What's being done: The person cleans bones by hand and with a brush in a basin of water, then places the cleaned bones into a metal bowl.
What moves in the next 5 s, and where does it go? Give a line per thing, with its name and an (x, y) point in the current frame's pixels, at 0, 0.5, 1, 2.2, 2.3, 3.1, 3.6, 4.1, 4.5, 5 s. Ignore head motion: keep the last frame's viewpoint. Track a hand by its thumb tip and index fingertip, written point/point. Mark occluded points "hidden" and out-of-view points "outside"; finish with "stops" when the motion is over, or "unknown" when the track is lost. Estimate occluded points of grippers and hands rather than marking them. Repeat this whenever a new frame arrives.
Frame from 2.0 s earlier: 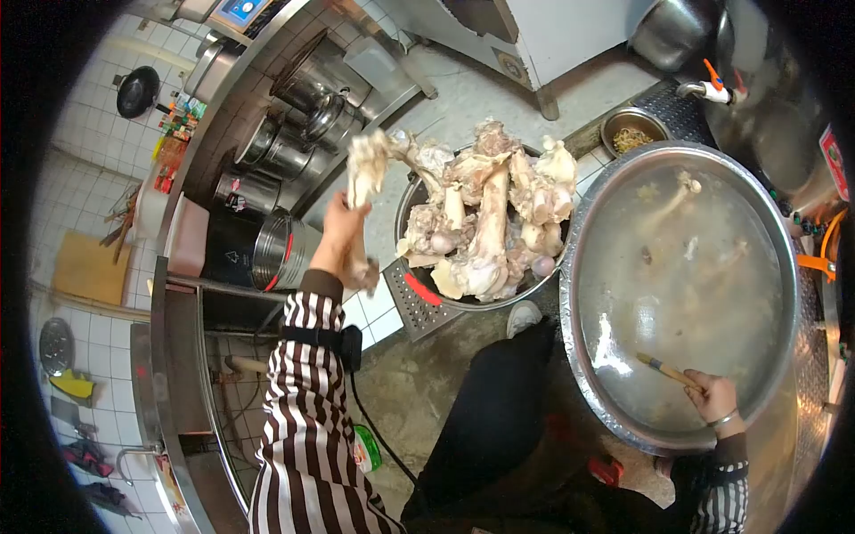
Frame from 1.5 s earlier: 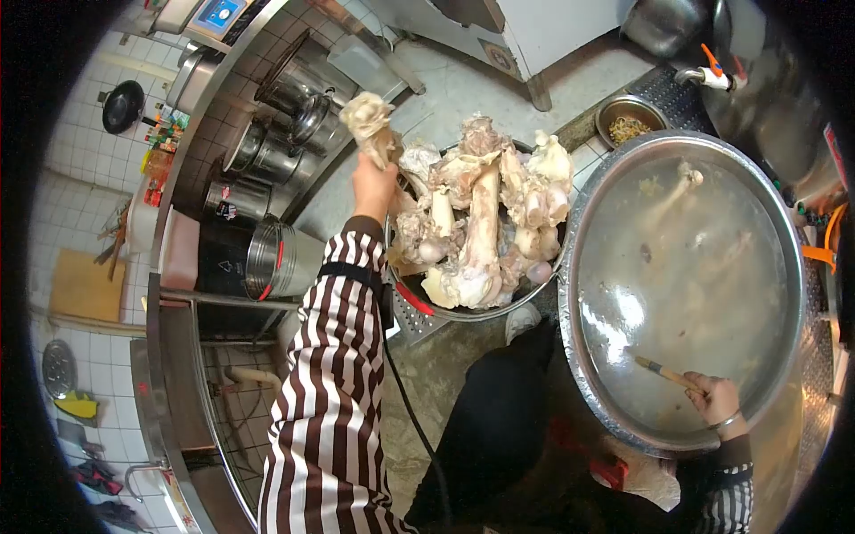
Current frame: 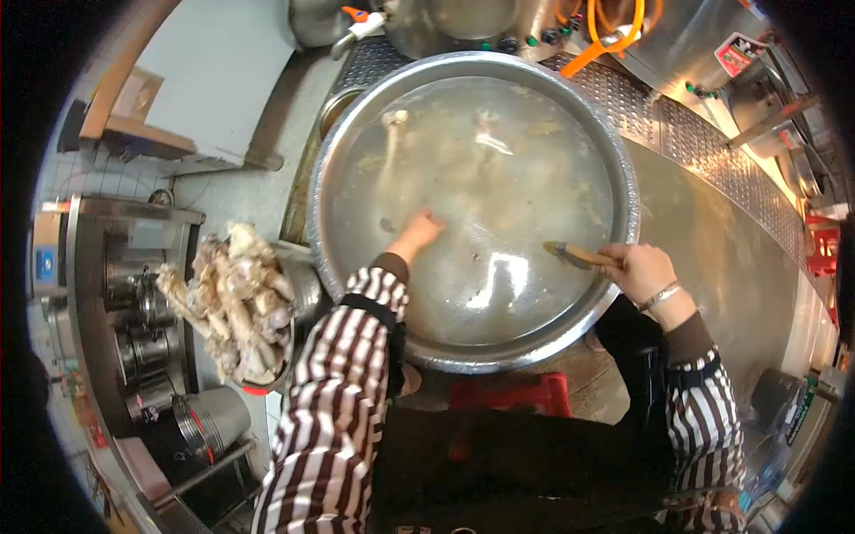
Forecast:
wooden-handled brush: (585, 256) (591, 257) (575, 250) (536, 242) (514, 249) (576, 171) (547, 208) (555, 257) (535, 222) (504, 253)
long bone with broad joint: hidden hidden (469, 279) (409, 269) (418, 299) (384, 262) (370, 278) (381, 287) (313, 260) (307, 267)
left hand: (442, 225)/(429, 212) (480, 239)/(469, 237) (482, 278)/(477, 270) (422, 261)/(419, 261) (421, 286)/(422, 285) (408, 299)/(402, 267) (377, 276)/(378, 266) (384, 283)/(392, 278) (339, 283)/(318, 249) (304, 279)/(292, 247)
right hand: (611, 270)/(607, 253) (617, 271)/(613, 258) (598, 263)/(593, 249) (557, 281)/(547, 261) (549, 286)/(536, 259) (610, 218)/(610, 188) (591, 249)/(587, 217) (595, 277)/(585, 251) (570, 252)/(568, 224) (536, 274)/(527, 248)

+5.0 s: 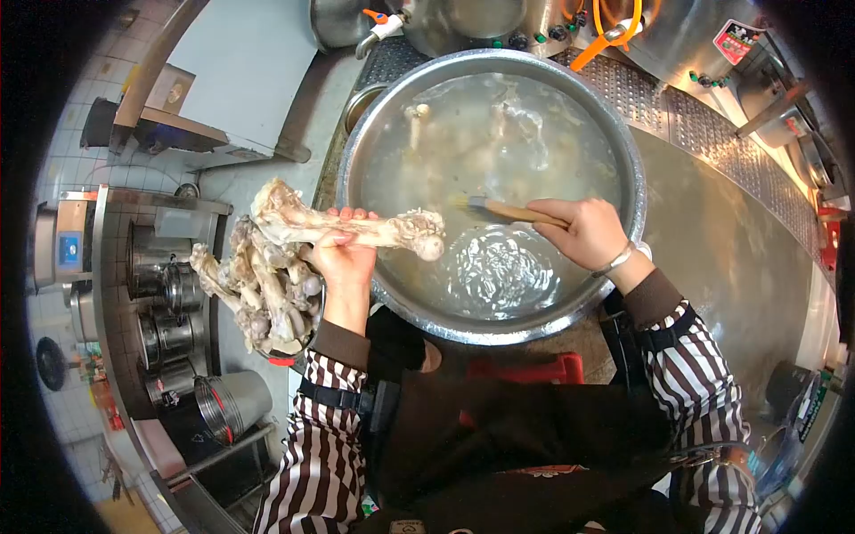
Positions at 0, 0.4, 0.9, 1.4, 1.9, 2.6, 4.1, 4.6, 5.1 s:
wooden-handled brush: (513, 212) (522, 175) (533, 192) (514, 224) (496, 242) (497, 256) (486, 272) (480, 278) (473, 274)
long bone with broad joint: (347, 228) (359, 207) (248, 251) (211, 384) (237, 387) (259, 400) (244, 370) (246, 362) (252, 356)
left hand: (344, 238)/(334, 212) (362, 200)/(345, 191) (263, 245)/(240, 249) (218, 370)/(204, 378) (235, 372)/(225, 379) (270, 394)/(262, 383) (263, 362)/(261, 358) (261, 358)/(259, 350) (256, 351)/(245, 349)
right hand: (540, 229)/(532, 208) (557, 209)/(553, 184) (563, 207)/(559, 189) (544, 233)/(540, 215) (531, 253)/(527, 235) (528, 261)/(517, 243) (517, 276)/(505, 260) (515, 282)/(501, 267) (507, 277)/(494, 262)

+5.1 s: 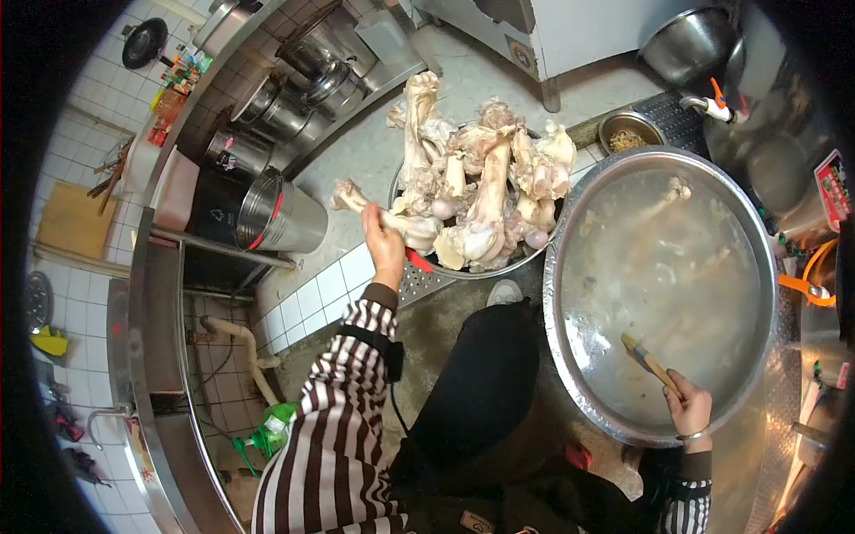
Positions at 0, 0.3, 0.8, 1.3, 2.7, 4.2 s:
wooden-handled brush: (652, 364) (656, 366) (648, 371) (681, 370) (663, 363) (634, 360)
left hand: (394, 218)/(383, 205) (387, 205)/(378, 212) (391, 207)/(373, 207) (391, 198)/(388, 208) (387, 201)/(385, 216) (350, 166)/(351, 181)
right hand: (670, 391)/(672, 373) (674, 392)/(676, 373) (665, 393)/(668, 375) (693, 397)/(700, 379) (678, 385)/(682, 368) (658, 386)/(659, 369)

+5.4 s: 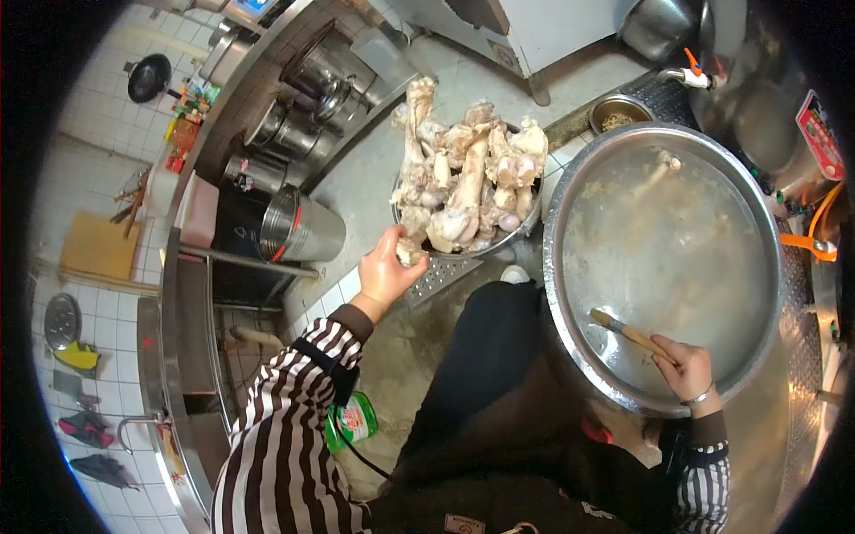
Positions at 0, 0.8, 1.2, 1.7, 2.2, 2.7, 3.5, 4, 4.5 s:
wooden-handled brush: (633, 335) (639, 331) (645, 326) (629, 326) (617, 329) (627, 332) (622, 329) stops
long bone with broad joint: (412, 238) (397, 223) (385, 221) (373, 215) (377, 210) (387, 200) (378, 213) (383, 218) (385, 211)
left hand: (421, 257)/(401, 234) (385, 234)/(381, 214) (366, 209)/(353, 201) (335, 182)/(337, 192) (346, 180)/(344, 180) (367, 158)/(360, 164) (338, 173)/(338, 175) (342, 177)/(338, 189) (377, 192)/(352, 199)
right hand: (660, 359)/(658, 338) (664, 353)/(662, 332) (670, 349)/(668, 327) (655, 346)/(652, 328) (645, 348)/(642, 328) (652, 354)/(652, 334) (647, 351)/(645, 331) stops

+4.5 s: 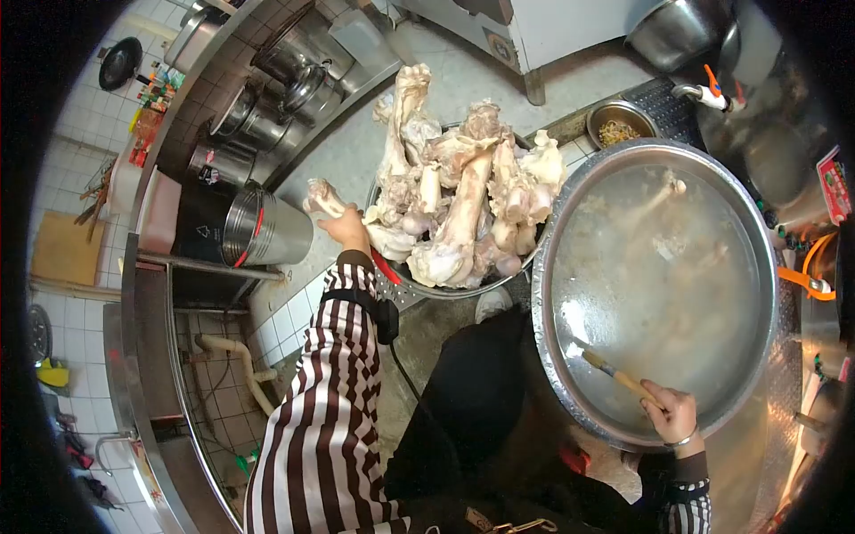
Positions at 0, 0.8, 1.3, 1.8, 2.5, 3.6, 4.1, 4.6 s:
wooden-handled brush: (620, 378) (610, 373) (636, 386) (695, 381) (715, 419) (700, 400) (693, 375) (720, 374)
long bone with knobbed end: (656, 204) (656, 204) (656, 204) (656, 204) (651, 207) (619, 362) (654, 382) (644, 383)
left hand: (350, 204)/(320, 211) (357, 208)/(344, 213) (367, 215)/(366, 219) (370, 216)/(339, 204) (636, 224)/(627, 206) (628, 351)/(625, 355) (640, 402)/(641, 387) (629, 403)/(626, 387)
right hand: (648, 401)/(648, 383) (643, 400)/(642, 381) (661, 414)/(665, 395) (704, 411)/(709, 393) (717, 445)/(721, 433) (704, 417)/(703, 412) (690, 396)/(689, 388) (717, 401)/(726, 376)

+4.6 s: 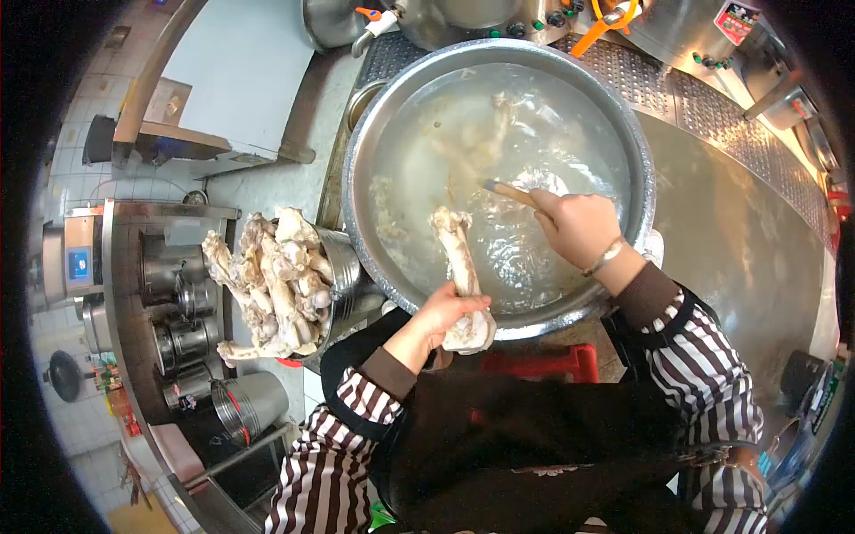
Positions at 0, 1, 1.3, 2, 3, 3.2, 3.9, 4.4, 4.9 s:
wooden-handled brush: (516, 195) (555, 202) (519, 191) (526, 192) (552, 179) (550, 192) (522, 167) (534, 165) (544, 187)
long bone with knobbed end: (462, 278) (506, 233) (496, 229) (428, 246) (429, 245) (431, 238) (434, 258) (433, 241) (434, 249)
left hand: (485, 298)/(481, 287) (518, 253)/(513, 242) (505, 231)/(502, 224) (446, 277)/(447, 245) (409, 255)/(416, 234) (443, 252)/(426, 223) (430, 225)/(436, 232) (446, 245)/(432, 227) (441, 245)/(422, 229)
right hand: (548, 214)/(525, 188) (576, 210)/(575, 208) (554, 207)/(547, 196) (583, 227)/(574, 191) (582, 201)/(574, 184) (571, 202)/(569, 189) (551, 192)/(541, 162) (563, 194)/(553, 171) (564, 210)/(562, 193)

